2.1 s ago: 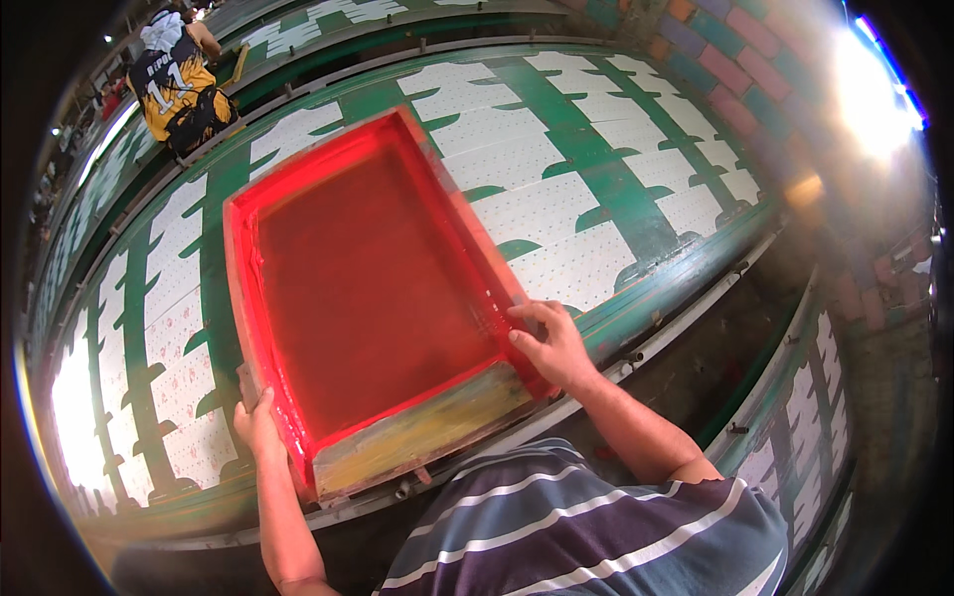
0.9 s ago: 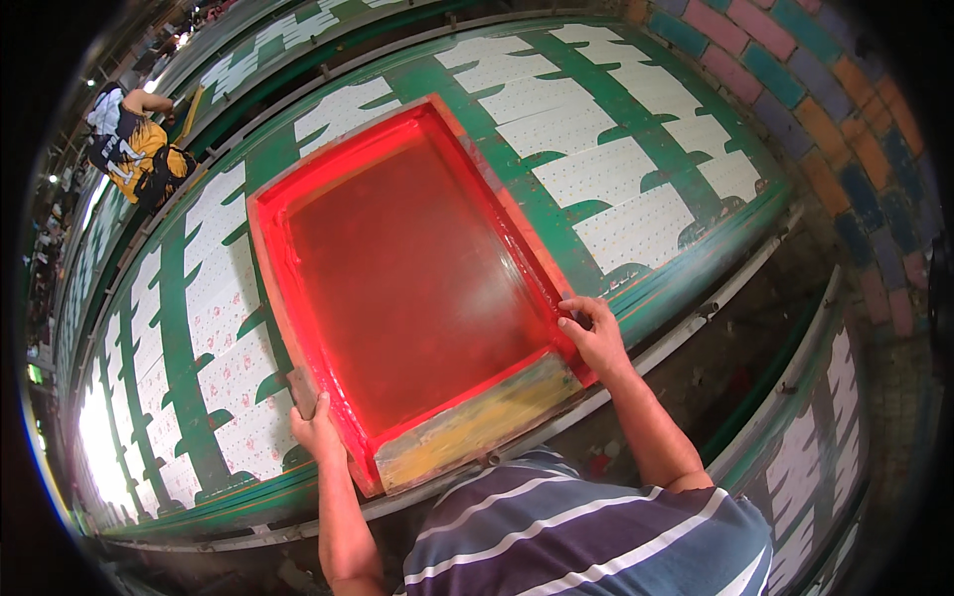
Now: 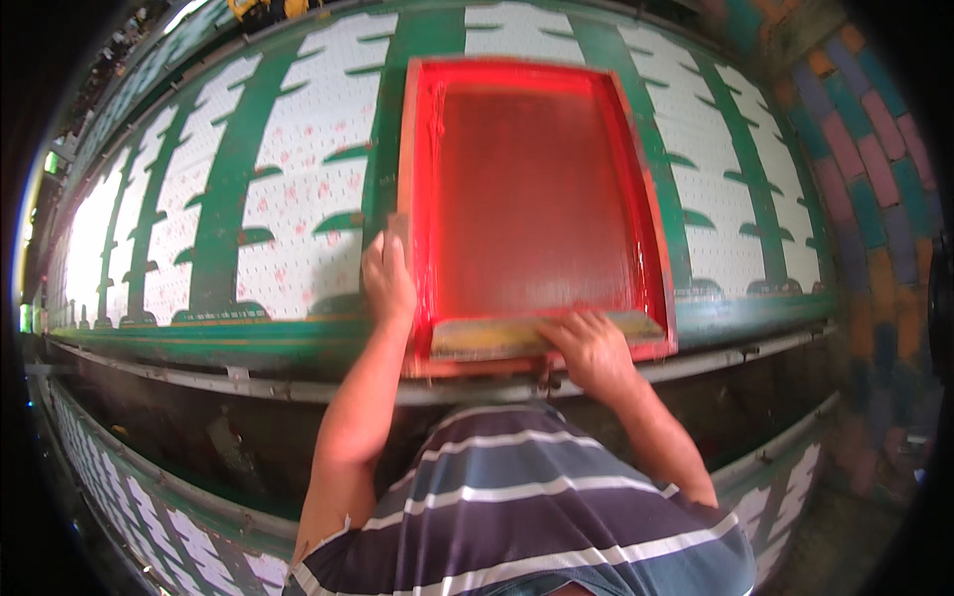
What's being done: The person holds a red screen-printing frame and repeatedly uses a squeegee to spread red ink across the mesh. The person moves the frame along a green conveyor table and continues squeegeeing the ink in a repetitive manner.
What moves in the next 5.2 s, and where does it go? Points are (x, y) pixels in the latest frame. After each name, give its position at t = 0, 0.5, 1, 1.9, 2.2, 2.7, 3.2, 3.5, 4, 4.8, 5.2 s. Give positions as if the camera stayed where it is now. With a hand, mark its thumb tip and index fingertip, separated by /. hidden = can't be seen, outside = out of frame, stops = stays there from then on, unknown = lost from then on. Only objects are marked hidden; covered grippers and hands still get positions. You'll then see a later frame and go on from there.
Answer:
red screen-printing frame: (532, 209) (524, 220) (520, 217) (521, 201) (524, 191) (524, 208) (528, 214) (532, 216) (528, 207) (537, 205) (552, 201)
wooden squeegee: (544, 334) (554, 327) (550, 342) (526, 97) (529, 75) (531, 121) (558, 295) (554, 343) (552, 349) (543, 350) (551, 350)
left hand: (392, 241)/(385, 234) (397, 232)/(387, 224) (398, 238)/(388, 223) (389, 261)/(374, 247) (389, 263)/(376, 251) (387, 255)/(376, 245) (395, 239)/(384, 230) (408, 237)/(382, 224) (397, 245)/(380, 241) (396, 253)/(383, 253) (394, 249)/(385, 247)
right hand: (563, 353)/(546, 330) (567, 333)/(551, 317) (561, 353)/(541, 328) (526, 98)/(514, 89) (535, 76)/(519, 70) (539, 123)/(523, 121) (562, 298)/(542, 289) (547, 363)/(538, 333) (608, 347)/(610, 320) (644, 294)/(648, 272) (661, 286)/(664, 267)

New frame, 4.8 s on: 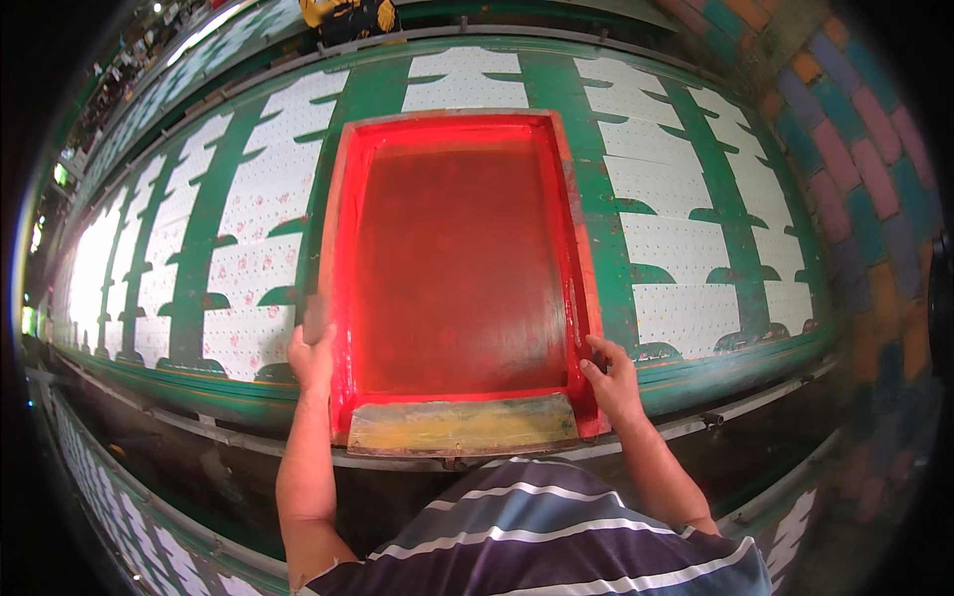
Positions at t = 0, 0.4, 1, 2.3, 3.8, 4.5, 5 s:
red screen-printing frame: (459, 276) (468, 273) (608, 256) (540, 228) (664, 259) (681, 259) (671, 264)
wooden squeegee: (464, 425) (465, 428) (610, 400) (593, 447) (667, 392) (684, 391) (695, 385)
left hand: (330, 324)/(320, 323) (326, 322)/(320, 319) (456, 303)/(443, 295) (420, 390)/(384, 376) (542, 302)/(529, 296) (575, 311)/(558, 306) (587, 305)/(562, 307)
right hand: (581, 365)/(588, 339) (591, 360)/(596, 338) (699, 328)/(701, 315) (679, 228)/(684, 202) (748, 314)/(739, 302) (754, 323)/(759, 304) (714, 402)/(708, 384)

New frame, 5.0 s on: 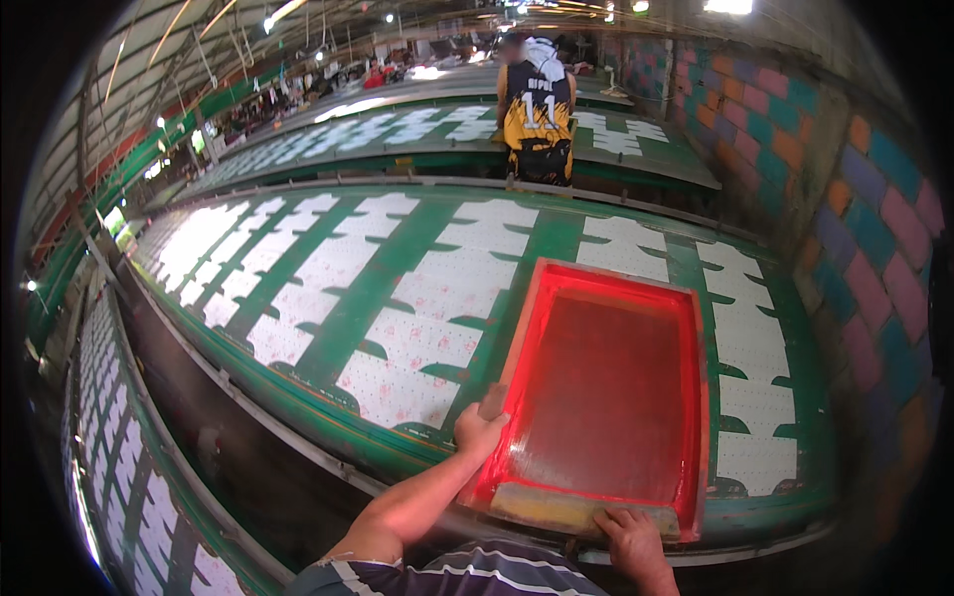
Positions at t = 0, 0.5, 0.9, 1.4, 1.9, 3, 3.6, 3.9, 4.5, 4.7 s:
wooden squeegee: (584, 513) (603, 504) (593, 516) (606, 440) (623, 318) (615, 427) (588, 518) (590, 518) (573, 518) (579, 519)
left hand: (507, 414)/(488, 411) (518, 407)/(493, 388) (509, 406)/(496, 392) (494, 408)/(487, 397) (479, 414)/(475, 405) (489, 407)/(480, 398) (506, 409)/(485, 388) (496, 407)/(479, 392) (476, 406)/(468, 401) (481, 409)/(475, 404)
right hand: (606, 538)/(598, 515) (611, 511)/(599, 496) (603, 531)/(589, 513) (610, 448)/(600, 430) (622, 322)/(615, 313) (615, 433)/(603, 422) (568, 535)/(580, 508) (597, 540)/(604, 517) (688, 487)/(704, 459) (695, 469)/(704, 448)

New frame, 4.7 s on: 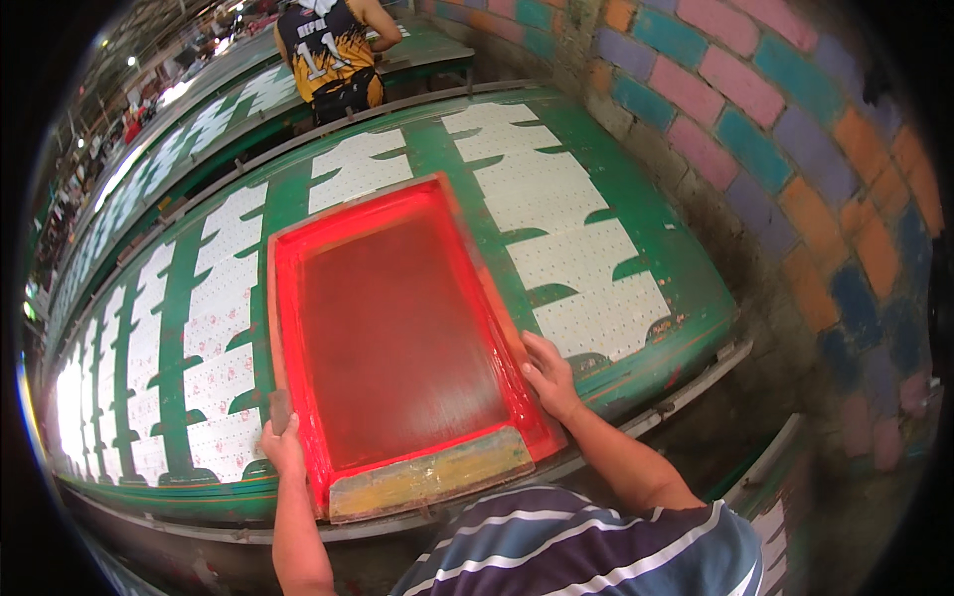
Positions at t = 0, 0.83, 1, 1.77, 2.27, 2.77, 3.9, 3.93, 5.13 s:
red screen-printing frame: (400, 343) (442, 313) (485, 292) (590, 269) (577, 280) stops
wooden squeegee: (432, 474) (474, 453) (526, 425) (631, 388) (617, 392) (641, 370) (575, 252) (569, 243) (586, 263)
left hand: (292, 415)/(287, 413) (314, 397)/(305, 392) (360, 380)/(346, 375) (497, 346)/(477, 347) (499, 347)/(478, 350) (508, 336)/(474, 338) (491, 364)/(469, 355) (490, 365)/(467, 356) (488, 349)/(465, 344)
right hand: (524, 366)/(524, 337) (586, 309)/(574, 293) (622, 291)/(607, 274) (704, 271)/(685, 260) (686, 347)/(677, 321) (659, 374)/(641, 359) (587, 260)/(568, 250) (579, 247)/(560, 238) (598, 263)/(577, 263)

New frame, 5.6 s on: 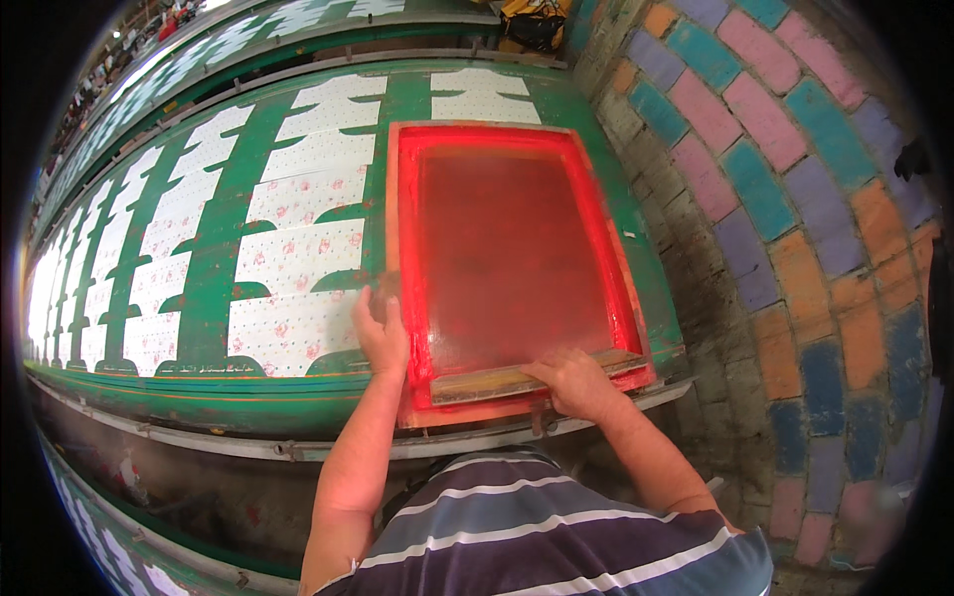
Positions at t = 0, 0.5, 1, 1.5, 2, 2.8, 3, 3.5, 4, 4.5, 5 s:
red screen-printing frame: (511, 268) (503, 258) (511, 269) (509, 262) (584, 248) (699, 250) (687, 249) (630, 196) (602, 133) (573, 84) (522, 55)
wooden squeegee: (538, 377) (524, 392) (517, 393) (523, 396) (595, 373) (719, 353) (720, 345) (695, 273) (666, 193) (637, 134) (589, 86)
left hand: (391, 299)/(367, 289) (394, 307)/(371, 307) (380, 307)/(358, 317) (386, 307)/(368, 317) (438, 296)/(419, 297) (609, 339)/(595, 345) (604, 375)/(591, 384) (587, 350)/(577, 358) (591, 256)/(578, 268) (590, 187)/(583, 197) (546, 139)/(538, 151)
right hand: (541, 393)/(527, 369) (576, 396)/(569, 372) (617, 318)/(623, 288) (648, 302)/(636, 285) (720, 275)/(693, 251) (769, 253)/(746, 235) (754, 226)/(730, 212) (697, 154)/(670, 148) (649, 94)/(625, 92) (603, 51)/(584, 53) (550, 19)/(532, 24)

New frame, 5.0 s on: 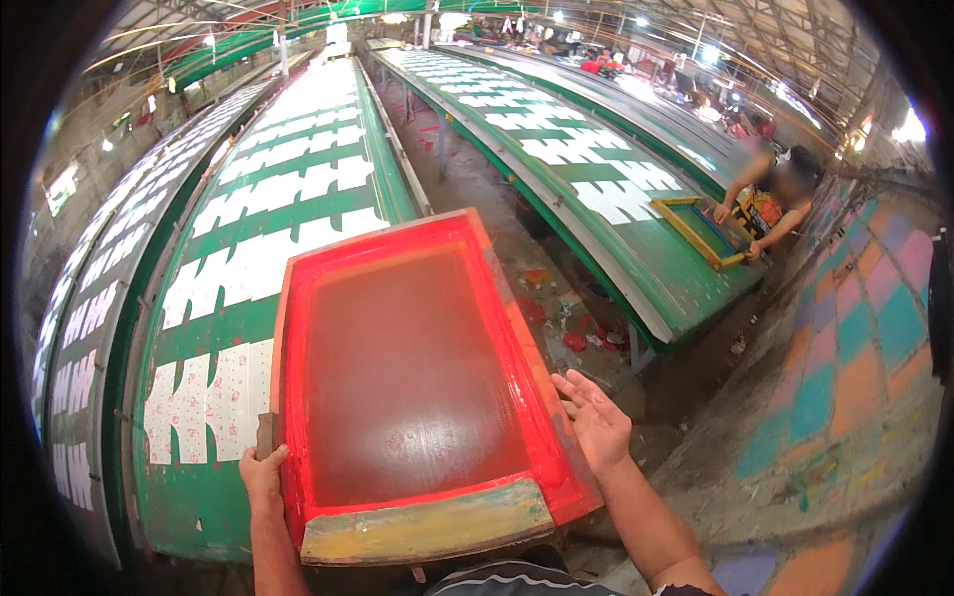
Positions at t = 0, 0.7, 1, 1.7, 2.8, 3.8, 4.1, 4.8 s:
red screen-printing frame: (414, 387) (496, 373) (499, 386) (413, 446) (342, 390) (326, 345) (367, 333) (512, 301)
wooden squeegee: (426, 524) (574, 484) (596, 485) (547, 476) (462, 376) (461, 366) (500, 376) (588, 372)
left hand: (281, 451)/(269, 443) (365, 519)/(348, 521) (396, 565)/(380, 572) outside (425, 517)/(425, 531) (395, 534)/(387, 549) (393, 540)/(375, 551) (430, 444)/(396, 448)
right hand: (596, 395)/(567, 372) (634, 316)/(601, 311) (624, 308)/(590, 308) (481, 304)/(450, 320) (373, 283)/(353, 295) (410, 247)/(376, 259) (476, 242)/(436, 252) (609, 268)/(579, 266)

